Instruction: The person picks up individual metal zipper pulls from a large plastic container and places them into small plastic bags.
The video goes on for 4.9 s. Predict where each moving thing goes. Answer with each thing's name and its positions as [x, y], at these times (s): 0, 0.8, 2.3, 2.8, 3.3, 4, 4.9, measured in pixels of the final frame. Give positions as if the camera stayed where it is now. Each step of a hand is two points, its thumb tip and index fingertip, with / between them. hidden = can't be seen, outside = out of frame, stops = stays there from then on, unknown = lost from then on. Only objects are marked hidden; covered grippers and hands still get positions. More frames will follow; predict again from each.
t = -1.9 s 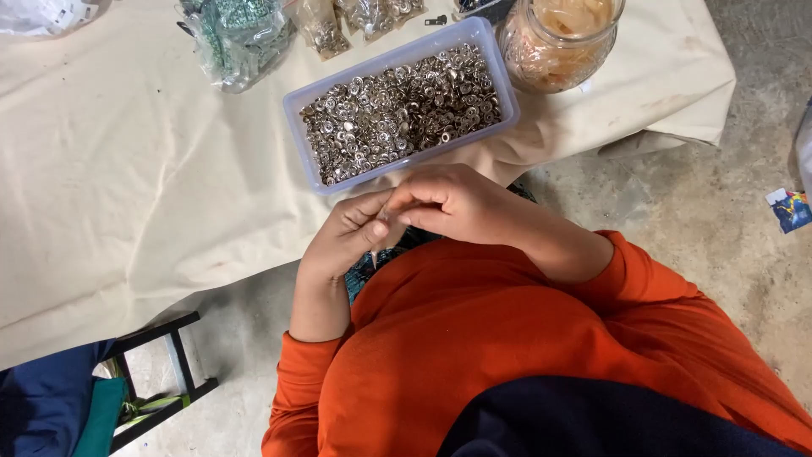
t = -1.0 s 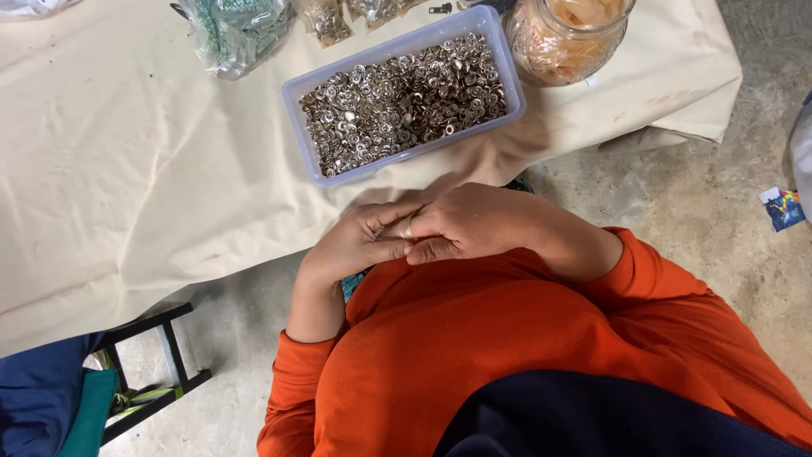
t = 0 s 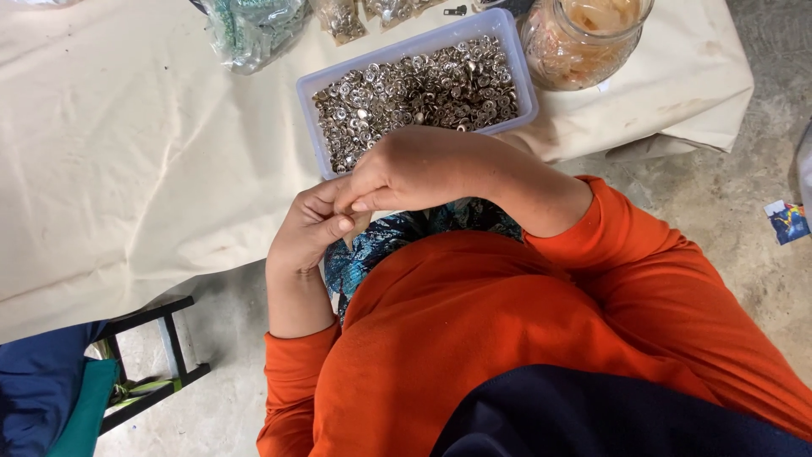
small clear zip bag: [354, 226] [346, 129] [380, 118] [380, 117] [380, 118] [380, 113] [377, 108]
left hand: [355, 224]/[364, 184] [368, 144]/[341, 102] [404, 120]/[385, 83] [406, 119]/[389, 84] [406, 121]/[389, 85] [402, 119]/[384, 84] [396, 117]/[377, 80]
right hand: [354, 207]/[343, 211] [427, 91]/[417, 89] [402, 91]/[390, 97] [403, 95]/[382, 92] [395, 97]/[388, 95] [403, 86]/[387, 88] [420, 77]/[419, 75]

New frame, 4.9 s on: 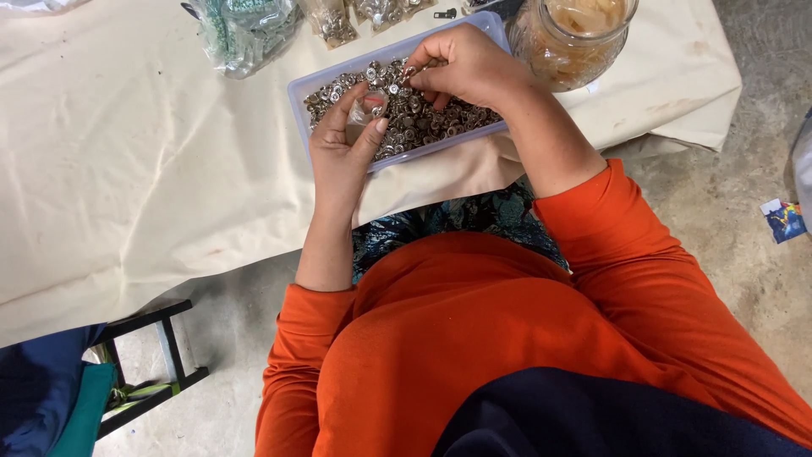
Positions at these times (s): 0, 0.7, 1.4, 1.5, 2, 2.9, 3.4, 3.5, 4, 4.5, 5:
pinch of small metal pieces: [410, 72] [383, 84] [384, 84] [382, 89] [388, 82] hidden hidden hidden hidden hidden hidden
pinch of small metal pieces: hidden hidden hidden hidden hidden hidden [382, 87] [378, 91] [374, 104] hidden hidden
right hand: [408, 81]/[408, 78] [383, 92]/[379, 89] [392, 78]/[379, 79] [396, 85]/[375, 81] [384, 95]/[361, 92] [424, 96]/[416, 102] [391, 89]/[383, 88] [389, 87]/[379, 89] [382, 97]/[373, 95] [425, 121]/[408, 105] [404, 72]/[397, 71]

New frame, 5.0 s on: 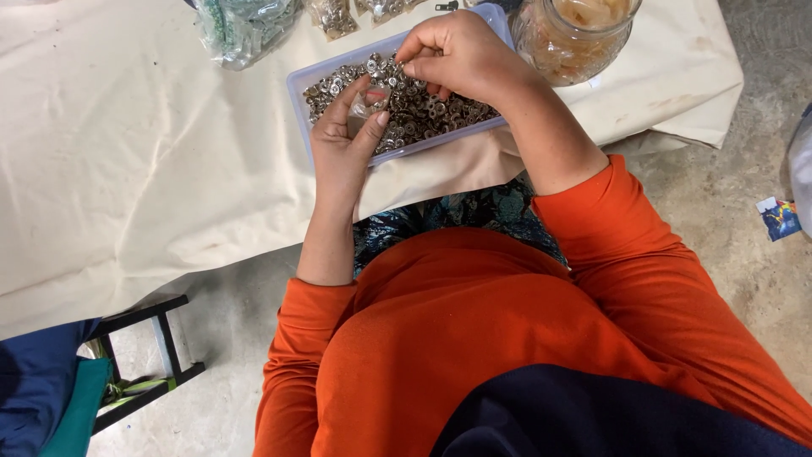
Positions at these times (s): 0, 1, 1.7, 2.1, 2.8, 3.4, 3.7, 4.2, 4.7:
pinch of small metal pieces: [398, 66] [378, 76] [368, 94] [361, 103] hidden hidden hidden hidden hidden
pinch of small metal pieces: hidden hidden hidden hidden hidden [378, 77] [373, 93] [369, 80] [371, 96]
left hand: [386, 114]/[367, 78] [388, 114]/[371, 80] [388, 114]/[370, 76] [387, 112]/[370, 76] [375, 112]/[351, 75] [388, 115]/[370, 80] stops
right hand: [406, 64]/[398, 63] [386, 73]/[382, 68] [368, 90]/[360, 87] [366, 99]/[358, 98] [405, 103]/[406, 109] [393, 68]/[379, 73] [381, 91]/[352, 97] [372, 78]/[358, 85] [379, 93]/[365, 89]

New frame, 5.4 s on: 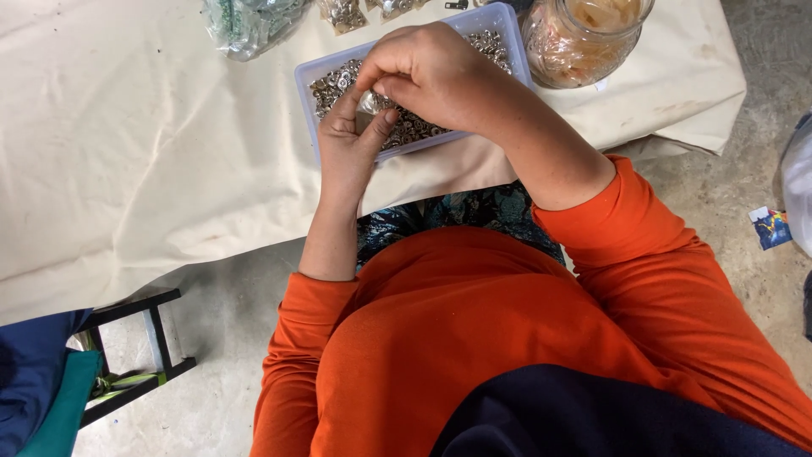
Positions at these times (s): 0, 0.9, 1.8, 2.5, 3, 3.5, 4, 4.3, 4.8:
small clear zip bag: [372, 104] [376, 100] [367, 103] [372, 100] outside outside outside stops
small clear zip bag: hidden hidden hidden hidden hidden hidden hidden outside [396, 143]
left hand: [396, 111]/[379, 74] [393, 117]/[369, 72] [386, 116]/[365, 70] [391, 129]/[380, 135] [271, 152]/[230, 123] [280, 164]/[241, 134] [288, 164]/[253, 132] [283, 167]/[244, 133] [356, 147]/[402, 120]
right hand: [379, 82]/[359, 90] [420, 60]/[417, 62] [409, 93]/[376, 97] [376, 83]/[393, 91] outside outside [589, 33]/outside outside/[629, 1] [432, 162]/[423, 158]

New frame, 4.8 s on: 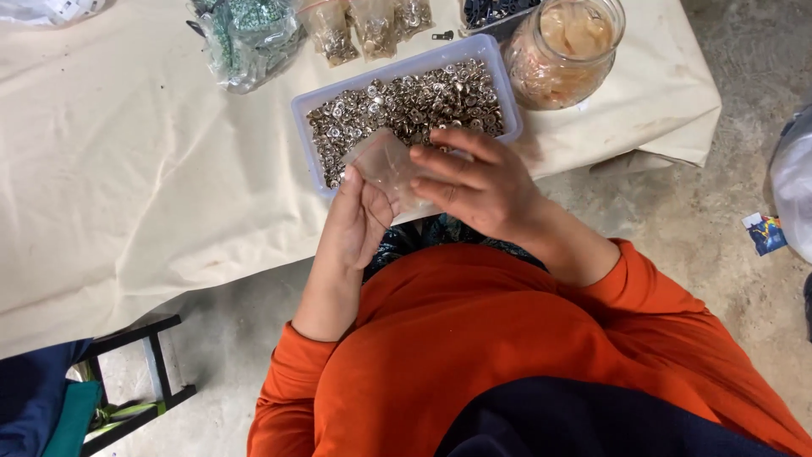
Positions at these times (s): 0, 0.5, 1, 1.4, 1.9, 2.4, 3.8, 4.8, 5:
small clear zip bag: [387, 168] [387, 183] [411, 233] [404, 248] [334, 223] [317, 143] [363, 128] stops
left hand: [349, 173]/[392, 145] [391, 181]/[398, 168] [419, 232]/[428, 199] [411, 266]/[427, 220] [342, 240]/[352, 207] [334, 158]/[309, 119] [377, 140]/[359, 105] stops
right hand: [423, 185]/[413, 181] [419, 190]/[402, 182] [412, 257]/[404, 240] [414, 275]/[427, 267] [357, 177]/[352, 181] [403, 129]/[389, 127] [377, 99]/[362, 92] [376, 103]/[350, 105] [379, 97]/[354, 104]

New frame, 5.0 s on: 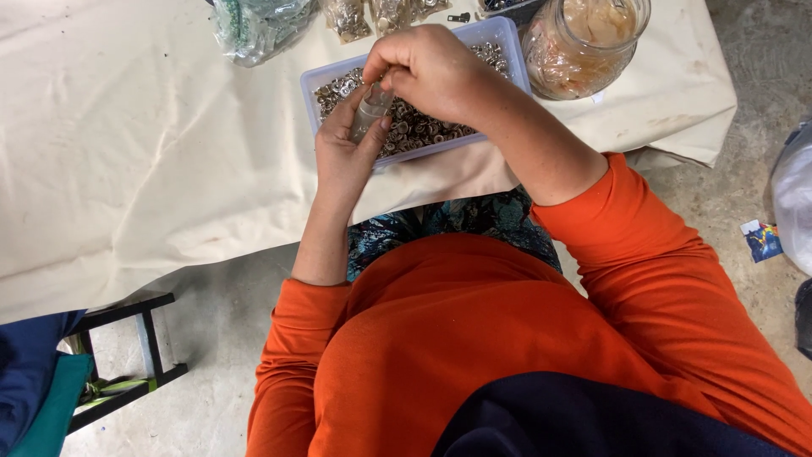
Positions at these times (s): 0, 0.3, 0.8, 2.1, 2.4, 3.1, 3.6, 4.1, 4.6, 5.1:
pinch of small metal pieces: hidden hidden [411, 64] [389, 75] [383, 82] hidden hidden hidden hidden hidden
pinch of small metal pieces: hidden hidden hidden hidden hidden hidden [390, 74] [382, 85] [376, 96] hidden
right hand: [393, 78]/[368, 84] [431, 129]/[394, 96] [412, 74]/[403, 65] [390, 80]/[377, 77] [386, 88]/[369, 77] [410, 96]/[405, 91] [395, 76]/[389, 72] [385, 78]/[374, 76] [384, 88]/[371, 89] [428, 109]/[415, 104]

